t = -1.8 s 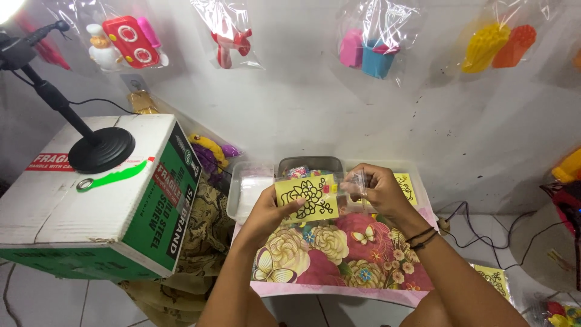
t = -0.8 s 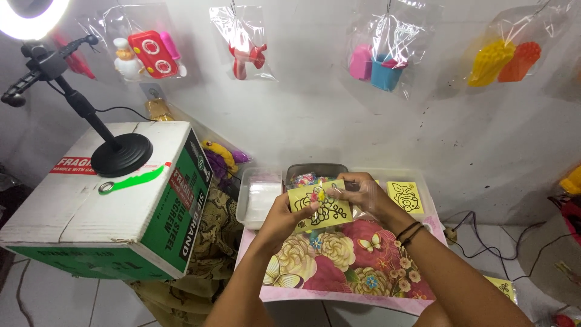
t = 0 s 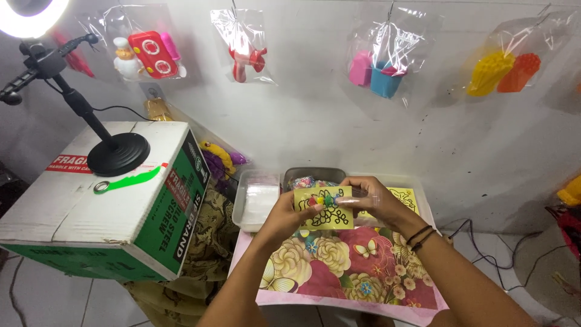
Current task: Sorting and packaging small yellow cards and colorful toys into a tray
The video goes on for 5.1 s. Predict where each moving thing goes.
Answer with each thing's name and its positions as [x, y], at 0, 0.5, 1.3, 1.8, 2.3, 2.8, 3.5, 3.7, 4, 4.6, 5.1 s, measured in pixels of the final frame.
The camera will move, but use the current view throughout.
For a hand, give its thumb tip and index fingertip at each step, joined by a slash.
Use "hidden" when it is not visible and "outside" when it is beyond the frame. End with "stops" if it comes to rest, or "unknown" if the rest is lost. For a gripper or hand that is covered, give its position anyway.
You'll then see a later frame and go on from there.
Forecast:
yellow picture card in clear plastic bag: [324, 208] [339, 204] [351, 197] [357, 204] [353, 206] [333, 190] [324, 185] [327, 185] [340, 183] [347, 196] [344, 196]
small packet of colorful toys: [321, 201] [333, 197] [346, 188] [350, 196] [342, 198] [322, 185] [314, 181] [319, 181] [333, 182] [341, 205] [338, 204]
left hand: [320, 210]/[317, 202] [337, 206]/[331, 201] [349, 196]/[346, 195] [352, 203]/[349, 199] [347, 204]/[345, 203] [329, 192]/[327, 190] [321, 186]/[317, 184] [323, 186]/[321, 185] [337, 191]/[334, 183] [335, 197]/[332, 184] [332, 194]/[327, 182]
right hand: [336, 203]/[338, 198] [350, 198]/[352, 200] [361, 191]/[360, 190] [368, 200]/[367, 192] [357, 202]/[361, 199] [399, 159]/[389, 174] [377, 185]/[373, 178] [351, 217]/[337, 184] [359, 188]/[354, 170] [360, 196]/[358, 173] [362, 197]/[355, 169]

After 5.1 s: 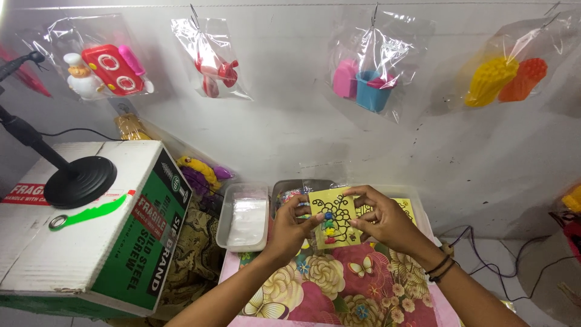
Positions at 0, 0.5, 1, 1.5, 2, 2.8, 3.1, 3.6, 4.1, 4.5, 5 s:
left hand: [322, 216]/[317, 203] [324, 223]/[319, 199] [331, 229]/[316, 195] [336, 224]/[315, 196] [325, 209]/[318, 196] [320, 211]/[315, 198] [324, 214]/[321, 201] [315, 202]/[317, 199] [315, 202]/[306, 188] [318, 206]/[307, 195] [316, 205]/[312, 199]

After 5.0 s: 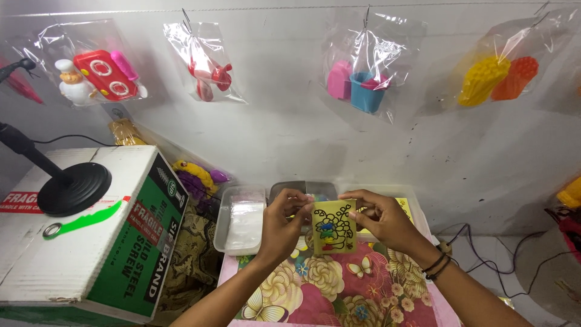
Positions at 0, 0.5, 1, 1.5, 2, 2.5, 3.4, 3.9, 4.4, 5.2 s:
yellow picture card in clear plastic bag: [334, 227] [335, 228] [335, 225] [331, 223] [329, 222] [330, 224] [336, 233] [335, 233] [333, 234] [346, 235]
small packet of colorful toys: [328, 236] [328, 238] [328, 234] [323, 229] [319, 230] [321, 232] [328, 243] [329, 243] [325, 240] [338, 244]
left hand: [312, 205]/[307, 200] [313, 207]/[309, 201] [312, 205]/[313, 198] [310, 205]/[315, 200] [307, 205]/[313, 200] [308, 205]/[313, 199] [308, 206]/[310, 209] [313, 209]/[313, 213] [316, 212]/[318, 215] [327, 221]/[319, 196]
right hand: [354, 214]/[342, 197] [356, 215]/[343, 196] [355, 215]/[343, 198] [356, 211]/[347, 204] [357, 206]/[348, 197] [353, 208]/[350, 209] [357, 206]/[357, 215] [362, 201]/[361, 220] [352, 219]/[346, 218] [359, 209]/[357, 214]

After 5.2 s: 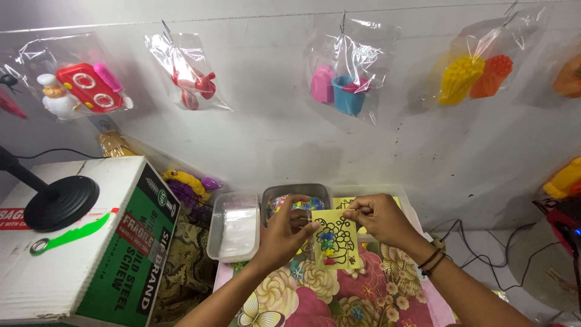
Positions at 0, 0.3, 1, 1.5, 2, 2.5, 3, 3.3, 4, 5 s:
yellow picture card in clear plastic bag: [336, 239] [330, 233] [328, 227] [329, 230] [332, 229] [331, 228] [333, 233] [328, 234] [329, 230] [330, 223]
small packet of colorful toys: [329, 248] [323, 242] [321, 237] [322, 240] [325, 238] [323, 238] [326, 244] [320, 245] [322, 241] [323, 232]
left hand: [316, 225]/[308, 201] [308, 219]/[305, 215] [306, 224]/[309, 206] [310, 225]/[309, 205] [305, 219]/[302, 200] [303, 213]/[298, 202] [302, 208]/[307, 213] [299, 206]/[304, 210] [308, 215]/[304, 215] [310, 222]/[308, 229]
right hand: [348, 212]/[346, 217] [346, 214]/[339, 197] [352, 214]/[345, 209] [353, 207]/[348, 207] [355, 206]/[351, 205] [354, 200]/[354, 208] [352, 202]/[353, 211] [351, 205]/[352, 214] [350, 205]/[347, 209] [350, 208]/[350, 208]

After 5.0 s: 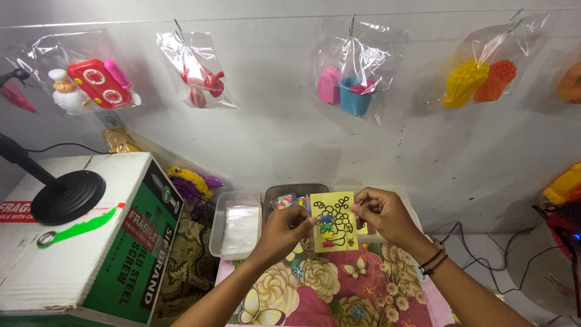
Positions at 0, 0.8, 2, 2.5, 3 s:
yellow picture card in clear plastic bag: [334, 222] [336, 217] [336, 220] [349, 212] [458, 232]
small packet of colorful toys: [327, 231] [330, 227] [330, 230] [342, 222] [451, 242]
left hand: [314, 220]/[312, 227] [317, 232]/[314, 234] [315, 222]/[312, 226] [311, 218]/[310, 225] [328, 221]/[322, 233]
right hand: [354, 207]/[354, 207] [357, 201]/[355, 202] [353, 207]/[353, 208] [375, 193]/[375, 196] [476, 216]/[477, 219]

